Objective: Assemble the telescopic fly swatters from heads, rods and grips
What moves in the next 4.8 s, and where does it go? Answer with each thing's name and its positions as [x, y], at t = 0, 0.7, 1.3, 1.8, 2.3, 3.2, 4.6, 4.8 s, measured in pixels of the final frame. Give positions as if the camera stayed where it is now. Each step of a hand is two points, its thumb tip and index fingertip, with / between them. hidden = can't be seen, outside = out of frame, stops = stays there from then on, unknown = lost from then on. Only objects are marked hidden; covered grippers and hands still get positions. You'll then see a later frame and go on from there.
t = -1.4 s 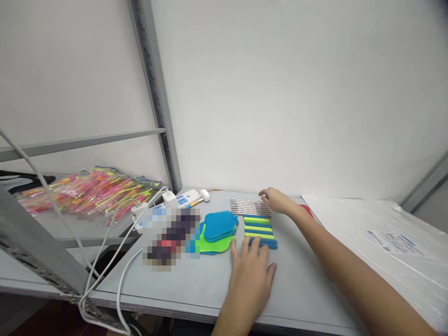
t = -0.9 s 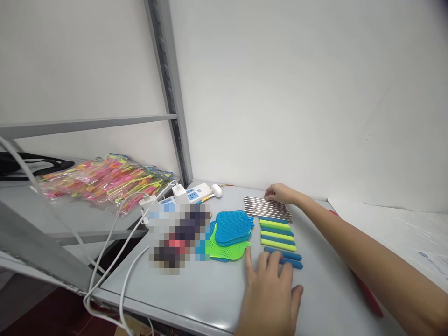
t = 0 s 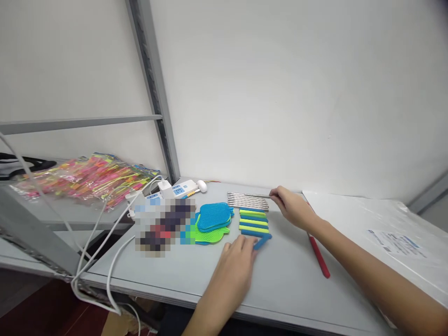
blue handle grip: [260, 244] [276, 245] [273, 254] [277, 260] [278, 257] [274, 253] [200, 263] [203, 263]
steel telescopic rod: [258, 196] [317, 197] [302, 208] [308, 216] [308, 216] [287, 223] [231, 266] [230, 264]
left hand: [254, 252]/[261, 246] [275, 254]/[277, 257] [274, 256]/[281, 247] [287, 260]/[285, 269] [281, 259]/[284, 275] [278, 254]/[283, 266] [179, 219]/[201, 228] [178, 219]/[203, 230]
right hand: [274, 197]/[272, 198] [303, 199]/[294, 213] [301, 196]/[292, 211] [306, 201]/[298, 221] [305, 202]/[296, 223] [277, 226]/[275, 246] [239, 267]/[251, 273] [234, 268]/[247, 272]

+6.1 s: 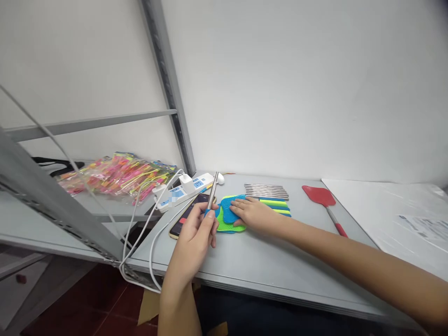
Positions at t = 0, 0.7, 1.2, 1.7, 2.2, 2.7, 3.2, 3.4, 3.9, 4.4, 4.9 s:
blue handle grip: [207, 215] [216, 216] hidden hidden hidden hidden [287, 261] [285, 266] [278, 281] [273, 302] [282, 298]
steel telescopic rod: [213, 191] [217, 189] [277, 209] [298, 222] [294, 219] [293, 217] [293, 222] [292, 220] [284, 227] [302, 210] [292, 211]
blue mesh swatter head: [233, 208] [235, 210] [282, 163] [303, 180] [303, 178] [303, 178] [297, 182] [298, 182] [291, 184] [323, 157] [299, 156]
left hand: [215, 211]/[217, 208] [220, 206]/[223, 208] [278, 224]/[283, 229] [300, 238]/[303, 242] [298, 233]/[297, 236] [296, 233]/[296, 236] [291, 230]/[302, 242] [291, 233]/[301, 246] [286, 238]/[295, 251] [294, 238]/[296, 260] [288, 232]/[299, 253]
right hand: [233, 226]/[229, 210] [239, 219]/[238, 216] [302, 153]/[298, 156] [316, 168]/[311, 174] [321, 167]/[317, 176] [321, 167]/[316, 174] [311, 173]/[309, 180] [311, 174]/[309, 180] [286, 205]/[281, 219] [314, 171]/[305, 187] [293, 196]/[289, 212]

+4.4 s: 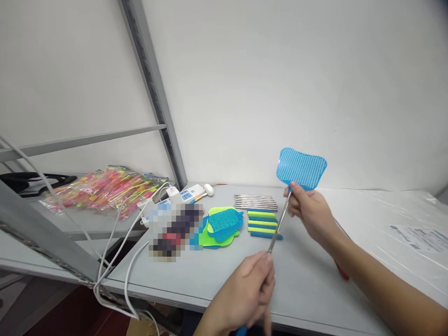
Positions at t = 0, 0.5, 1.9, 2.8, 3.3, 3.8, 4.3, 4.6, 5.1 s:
blue handle grip: [243, 329] [253, 324] hidden [238, 250] [246, 247] [201, 229] [157, 239] [174, 239] [210, 247]
steel telescopic rod: [279, 224] [270, 225] [296, 190] [333, 193] [327, 197] [299, 200] [282, 210] [290, 203] [316, 214]
blue mesh swatter head: [300, 169] [279, 168] [322, 112] outside [434, 132] [425, 163] [441, 175] [425, 158] outside
left hand: [270, 255]/[272, 280] [266, 248]/[276, 272] [274, 254]/[280, 280] [245, 254]/[247, 252] [246, 251]/[247, 257] [195, 221]/[196, 219] [132, 246]/[145, 234] [145, 234]/[144, 238] [185, 233]/[191, 240]
right hand: [290, 183]/[285, 199] [269, 210]/[266, 226] [284, 195]/[283, 217] [356, 163]/[356, 177] [334, 171]/[337, 188] [306, 184]/[307, 189] [284, 212]/[285, 211] [309, 183]/[295, 199] [280, 211]/[254, 215]

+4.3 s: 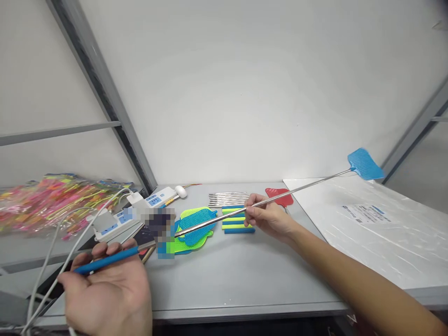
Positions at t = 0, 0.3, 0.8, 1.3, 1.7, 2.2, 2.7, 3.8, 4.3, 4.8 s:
blue handle grip: [106, 260] [131, 257] [176, 257] [120, 269] [186, 255] [134, 265] [170, 259] hidden [319, 254] [310, 242]
steel telescopic rod: [249, 207] [252, 201] [264, 212] [231, 215] [238, 226] [209, 227] [212, 225] [310, 207] [302, 224] [296, 218]
blue mesh swatter head: [365, 164] [353, 151] [381, 157] [330, 174] [313, 191] [282, 193] [270, 189] [294, 182] [293, 198] [290, 197]
left hand: [69, 276]/[85, 259] [88, 258]/[84, 265] [140, 249]/[146, 256] [95, 267]/[46, 276] [164, 245]/[154, 250] [99, 265]/[66, 280] [154, 251]/[132, 263] [234, 253]/[242, 245] [194, 236]/[198, 235] [190, 234]/[193, 234]
right hand: [248, 209]/[251, 208] [272, 178]/[260, 196] [244, 209]/[219, 217] [291, 172]/[280, 172] [251, 198]/[233, 202] [272, 186]/[248, 194] [261, 197]/[255, 219] [322, 216]/[315, 208] [308, 226]/[302, 220] [299, 212]/[299, 215]

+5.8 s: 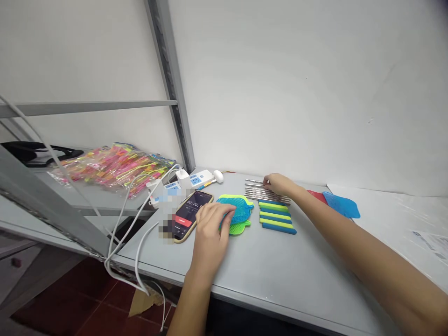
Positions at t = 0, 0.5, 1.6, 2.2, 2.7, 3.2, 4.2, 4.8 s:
steel telescopic rod: [262, 178] [263, 172] [279, 178] [283, 198] [285, 212] [309, 228] [372, 318] [365, 321]
left hand: [231, 215]/[237, 212] [241, 220]/[246, 221] [237, 218]/[242, 215] [234, 220]/[238, 220] [226, 216]/[230, 218] [218, 213]/[220, 221] unknown

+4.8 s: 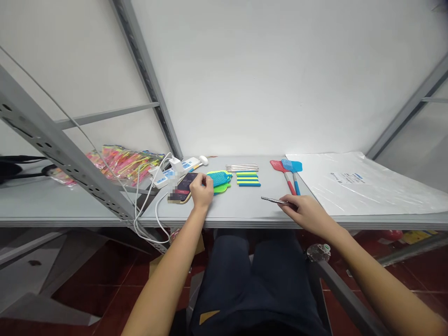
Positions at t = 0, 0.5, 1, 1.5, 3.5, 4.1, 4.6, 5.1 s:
steel telescopic rod: [277, 202] [275, 203] [273, 206] [270, 193] hidden hidden [250, 197] [254, 198]
steel telescopic rod: hidden hidden hidden hidden [196, 278] [188, 276] [176, 274] [209, 143]
left hand: [212, 175]/[209, 171] [214, 176]/[211, 172] [206, 194]/[204, 203] [211, 195]/[210, 201] [203, 277]/[200, 277] unknown
right hand: [284, 204]/[279, 206] [278, 208]/[275, 209] [276, 209]/[275, 211] [271, 196]/[270, 196] unknown

